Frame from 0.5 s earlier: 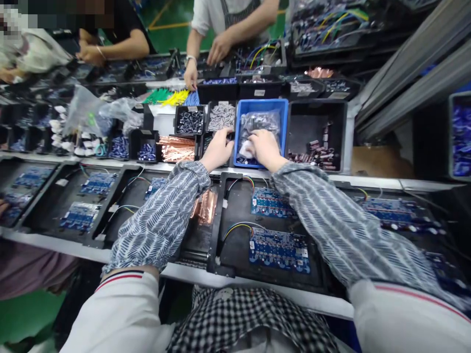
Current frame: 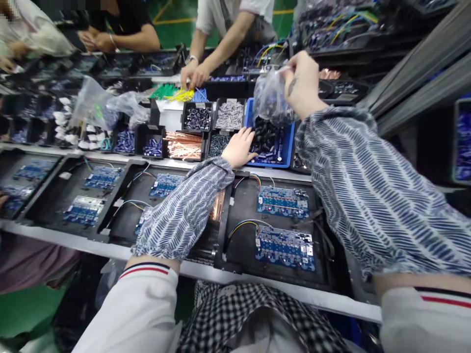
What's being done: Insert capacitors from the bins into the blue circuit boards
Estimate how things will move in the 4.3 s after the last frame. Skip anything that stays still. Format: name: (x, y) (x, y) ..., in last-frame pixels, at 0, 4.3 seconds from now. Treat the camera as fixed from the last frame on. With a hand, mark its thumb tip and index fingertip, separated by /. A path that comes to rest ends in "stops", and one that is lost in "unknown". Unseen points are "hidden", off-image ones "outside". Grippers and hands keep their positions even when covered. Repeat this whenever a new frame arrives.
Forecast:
clear plastic bag of black capacitors: (271, 96) (136, 300)
right hand: (284, 75)/(281, 71) outside/(332, 333)

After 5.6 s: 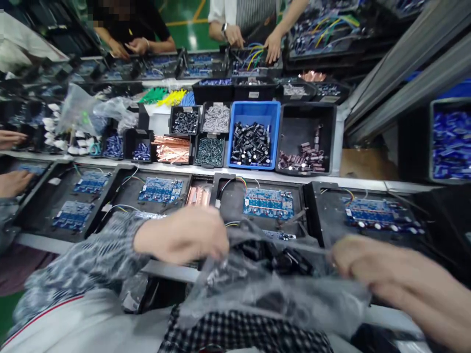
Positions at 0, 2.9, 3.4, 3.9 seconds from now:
right hand: (351, 234)/(338, 256) outside outside unknown

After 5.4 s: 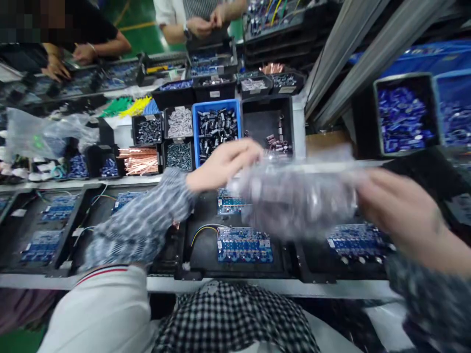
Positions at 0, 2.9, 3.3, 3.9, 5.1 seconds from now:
clear plastic bag of brown capacitors: (298, 194) hidden (102, 321) hidden hidden
handful of black capacitors: hidden hidden hidden (213, 128) (225, 168)

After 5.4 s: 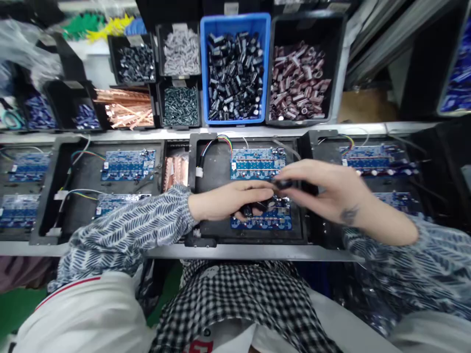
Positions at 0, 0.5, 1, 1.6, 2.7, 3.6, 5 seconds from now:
black cylindrical capacitor: (283, 183) (280, 163) (278, 163) (280, 163) (282, 163) (280, 166) (278, 165)
left hand: (277, 192)/(280, 195) (276, 200)/(275, 204) (268, 184)/(279, 200) (269, 187)/(274, 203) (271, 190)/(274, 205) (270, 189)/(275, 204) (276, 193)/(274, 205)
right hand: (287, 182)/(271, 178) (280, 163)/(277, 165) (276, 167)/(274, 166) (280, 164)/(276, 164) (281, 165)/(278, 163) (276, 167)/(275, 167) (279, 178)/(276, 177)

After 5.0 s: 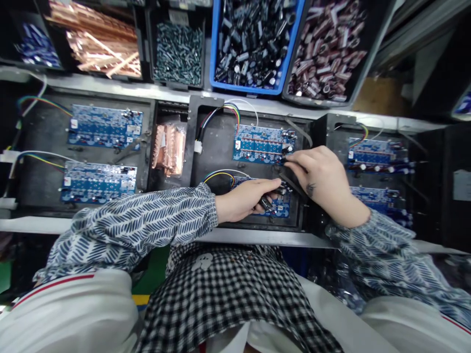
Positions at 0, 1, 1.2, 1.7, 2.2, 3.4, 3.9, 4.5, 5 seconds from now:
handful of black capacitors: (268, 199) (269, 190) (270, 190) (267, 187) (261, 229) (261, 239) (265, 251) (264, 245) (265, 245)
black cylindrical capacitor: hidden hidden hidden (288, 188) (300, 158) (296, 163) stops
black cylindrical capacitor: hidden hidden hidden hidden hidden (275, 241) (284, 200) stops
left hand: (284, 180)/(280, 192) (290, 191)/(288, 191) (291, 192)/(296, 190) (296, 189)/(288, 193) (298, 240)/(288, 251) (281, 250)/(281, 247) (278, 248)/(282, 249) (286, 262)/(272, 249) (270, 248)/(281, 237)
right hand: (288, 164)/(283, 162) (297, 154)/(291, 152) (296, 155)/(292, 153) (289, 188)/(283, 174) (295, 162)/(297, 157) (278, 254)/(268, 239) (286, 203)/(281, 199) (284, 218)/(276, 204) (287, 213)/(289, 210)

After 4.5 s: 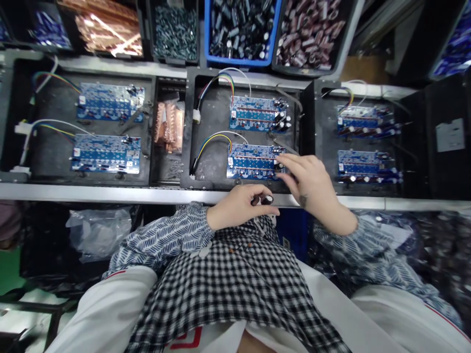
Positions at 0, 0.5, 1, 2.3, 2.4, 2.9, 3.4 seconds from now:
handful of black capacitors: (262, 199) (263, 203) (259, 207) (291, 117) (292, 117) (305, 129) (346, 131)
black cylindrical capacitor: hidden hidden hidden (292, 169) (293, 169) (292, 166) (320, 165)
left hand: (283, 209)/(270, 203) (269, 204)/(278, 193) (276, 201)/(280, 197) (293, 105)/(300, 110) (295, 103)/(302, 113) (313, 118)/(313, 128) (352, 127)/(361, 126)
right hand: (279, 174)/(272, 164) (283, 174)/(285, 174) (279, 177)/(276, 177) (291, 170)/(288, 167) (292, 170)/(289, 167) (296, 172)/(286, 161) (333, 171)/(317, 161)

